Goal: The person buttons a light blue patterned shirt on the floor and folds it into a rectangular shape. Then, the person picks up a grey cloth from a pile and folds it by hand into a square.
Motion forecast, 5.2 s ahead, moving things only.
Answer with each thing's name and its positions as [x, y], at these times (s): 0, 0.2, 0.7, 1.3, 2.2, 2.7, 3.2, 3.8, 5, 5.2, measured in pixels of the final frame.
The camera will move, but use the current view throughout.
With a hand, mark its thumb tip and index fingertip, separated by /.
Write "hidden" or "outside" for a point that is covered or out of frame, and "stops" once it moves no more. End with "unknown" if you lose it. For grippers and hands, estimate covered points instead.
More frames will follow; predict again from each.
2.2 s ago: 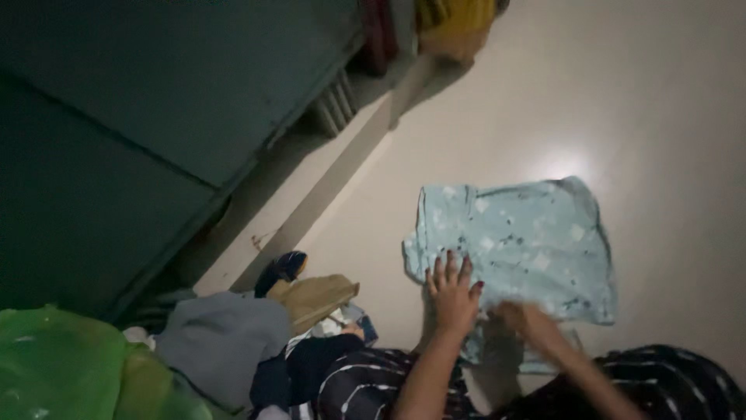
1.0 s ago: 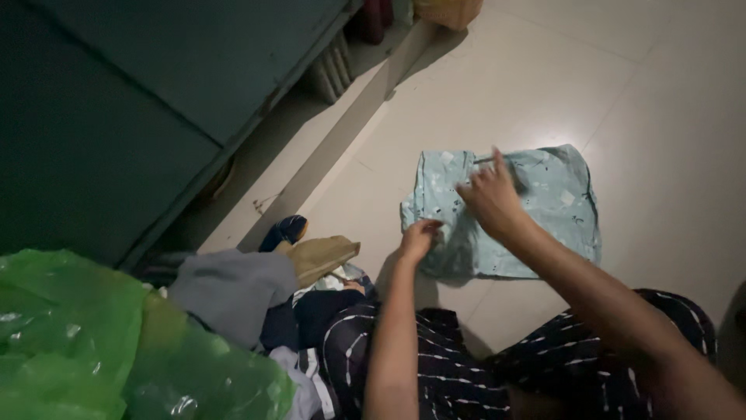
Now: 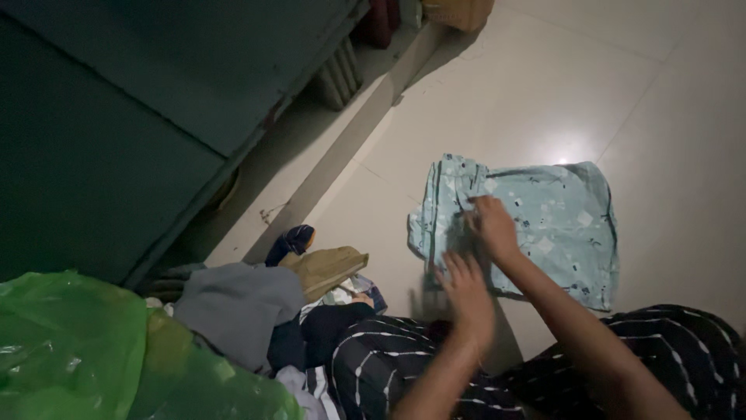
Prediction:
light blue patterned shirt: [516, 233] [513, 228] [513, 228] [513, 228] [511, 216] [511, 217] [516, 202] [515, 199] [518, 197] [521, 203]
left hand: [478, 286]/[465, 257] [491, 327]/[474, 304] [486, 327]/[473, 295] [495, 335]/[483, 300] [460, 271]/[465, 259] [443, 271]/[449, 267] [443, 220]/[434, 216] [442, 215]/[429, 217] [455, 217]/[447, 211] [454, 225]/[448, 223]
right hand: [463, 218]/[467, 204] [431, 266]/[425, 232] [428, 187]/[424, 158] [433, 251]/[426, 222] [579, 283]/[566, 258] [573, 277]/[570, 268] [610, 218]/[602, 216] [596, 210]/[597, 201] [493, 223]/[496, 201] [497, 232]/[498, 219]

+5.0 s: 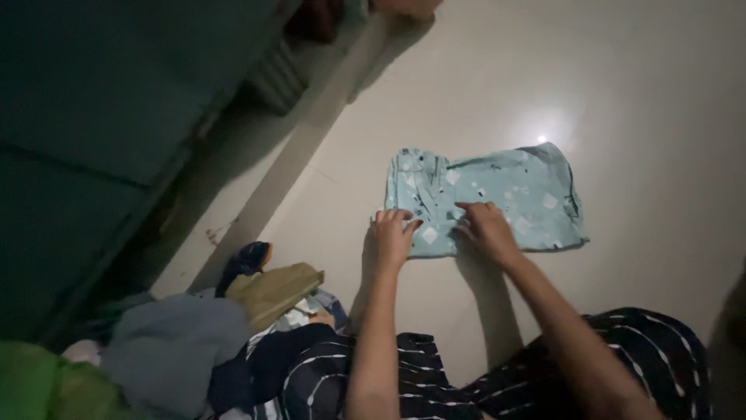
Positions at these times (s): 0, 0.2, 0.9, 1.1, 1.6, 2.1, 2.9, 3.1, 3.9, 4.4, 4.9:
light blue patterned shirt: [481, 203] [485, 209] [484, 213] [482, 208] [475, 208] [470, 207] [469, 211] [466, 209] [466, 212] [466, 212] [477, 221]
left hand: [417, 226]/[410, 219] [418, 234]/[412, 232] [403, 242]/[392, 221] [422, 230]/[415, 204] [423, 234]/[411, 208] [423, 235]/[411, 209] [422, 235]/[412, 210] [423, 233]/[412, 208] [433, 241]/[425, 207] [440, 235]/[424, 208] [425, 208]/[417, 194]
right hand: [457, 230]/[459, 207] [462, 239]/[462, 225] [473, 248]/[470, 228] [437, 240]/[432, 218] [489, 224]/[511, 194] [549, 222]/[547, 203] [553, 223]/[558, 208] [557, 223]/[561, 221] [442, 246]/[443, 221] [531, 212]/[563, 190] [520, 198]/[530, 171]

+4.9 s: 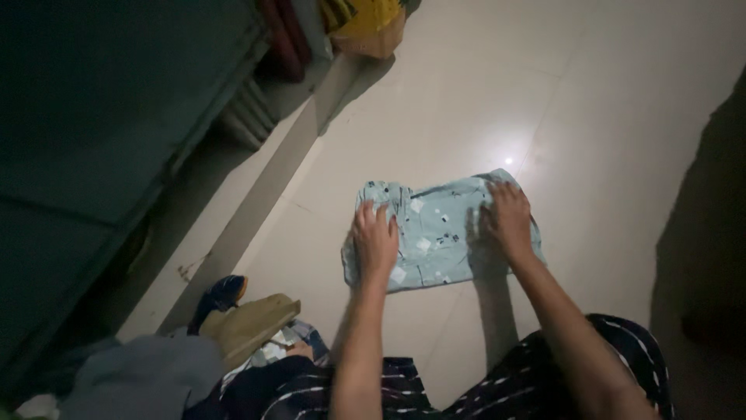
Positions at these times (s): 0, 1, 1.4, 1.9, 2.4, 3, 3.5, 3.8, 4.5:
left hand: [393, 223]/[385, 209] [383, 240]/[390, 221] [382, 249]/[387, 222] [383, 255]/[386, 228] [402, 234]/[390, 204] stops
right hand: [484, 210]/[491, 184] [505, 215]/[486, 194] [499, 225]/[495, 195] [499, 217]/[491, 191] [425, 228]/[422, 196] [480, 207]/[491, 178] [422, 225]/[435, 195] [465, 210]/[478, 179] [507, 210]/[531, 213]

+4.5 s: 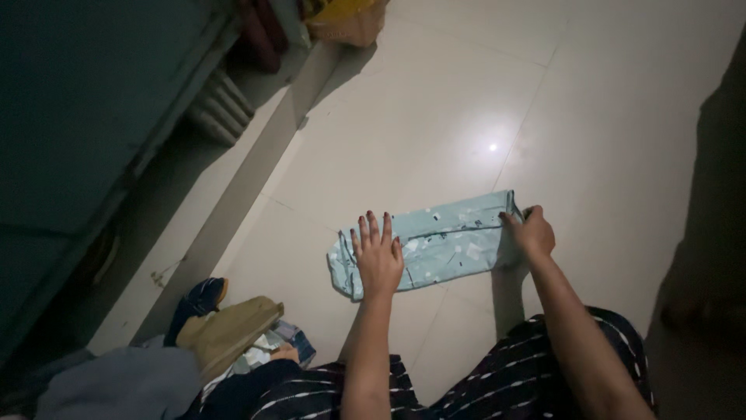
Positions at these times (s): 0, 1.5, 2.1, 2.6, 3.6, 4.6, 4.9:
light blue patterned shirt: [429, 244] [405, 258] [407, 259] [410, 257] [400, 253] stops
left hand: [397, 241]/[385, 214] [461, 263]/[452, 239] [464, 276]/[464, 256] [468, 276]/[464, 254] [461, 246]/[444, 219] [423, 253]/[409, 228] [429, 268]/[418, 241]
right hand: [503, 214]/[527, 217] [415, 235]/[420, 230] [445, 216]/[444, 215] [459, 217]/[464, 212] [445, 203]/[453, 205] [450, 253]/[461, 262] [430, 250]/[442, 248]

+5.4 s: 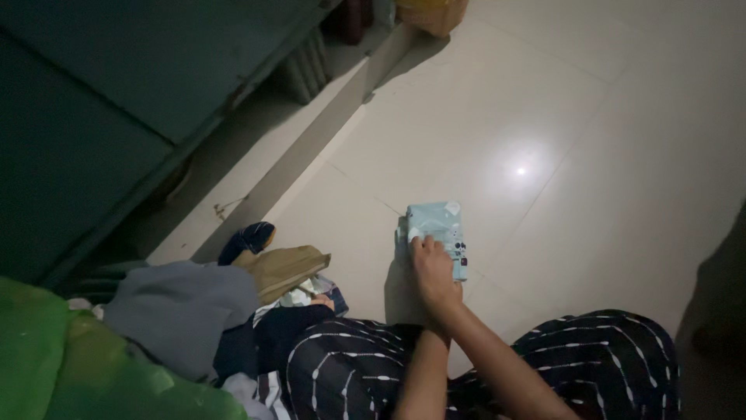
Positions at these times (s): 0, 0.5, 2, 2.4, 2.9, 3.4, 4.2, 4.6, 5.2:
light blue patterned shirt: [436, 240] [421, 241] [426, 247] [449, 218] [450, 239] stops
left hand: [452, 272]/[446, 256] [383, 256]/[363, 245] [410, 233]/[393, 213] [374, 220]/[365, 209] [439, 234]/[420, 209] [472, 303]/[460, 255] [465, 318]/[439, 266] [456, 266]/[437, 244] [429, 252]/[408, 237]
right hand: [425, 256]/[421, 245] [402, 265]/[405, 256] [444, 253]/[465, 243] [458, 235]/[445, 210] [487, 241]/[499, 217] [451, 234]/[453, 207] [425, 250]/[418, 221] [454, 241]/[457, 209] [486, 234]/[487, 218]

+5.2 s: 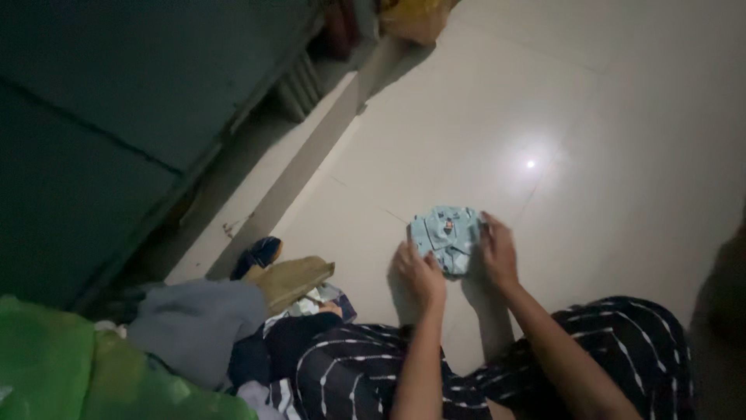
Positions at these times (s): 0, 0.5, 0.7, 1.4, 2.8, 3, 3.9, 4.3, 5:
light blue patterned shirt: [448, 240] [463, 258] [477, 242] [657, 232] stops
grey cloth: [198, 327] [198, 327] [198, 327] [198, 327] [198, 327] [198, 327] [198, 327] [236, 296] [431, 255]
left hand: [431, 253]/[409, 240] [435, 250]/[423, 254] [443, 242]/[437, 247] [593, 216]/[594, 205] [640, 238]/[654, 211] [630, 243]/[642, 215] [479, 235]/[466, 210] [295, 311]/[263, 293] [423, 237]/[394, 196]
right hand: [485, 232]/[485, 216] [489, 256]/[488, 261] [502, 240]/[503, 238] [672, 255]/[667, 253] [636, 234]/[664, 218] [633, 238]/[659, 219] [480, 242]/[476, 215] [300, 296]/[290, 277] [410, 168]/[401, 166]

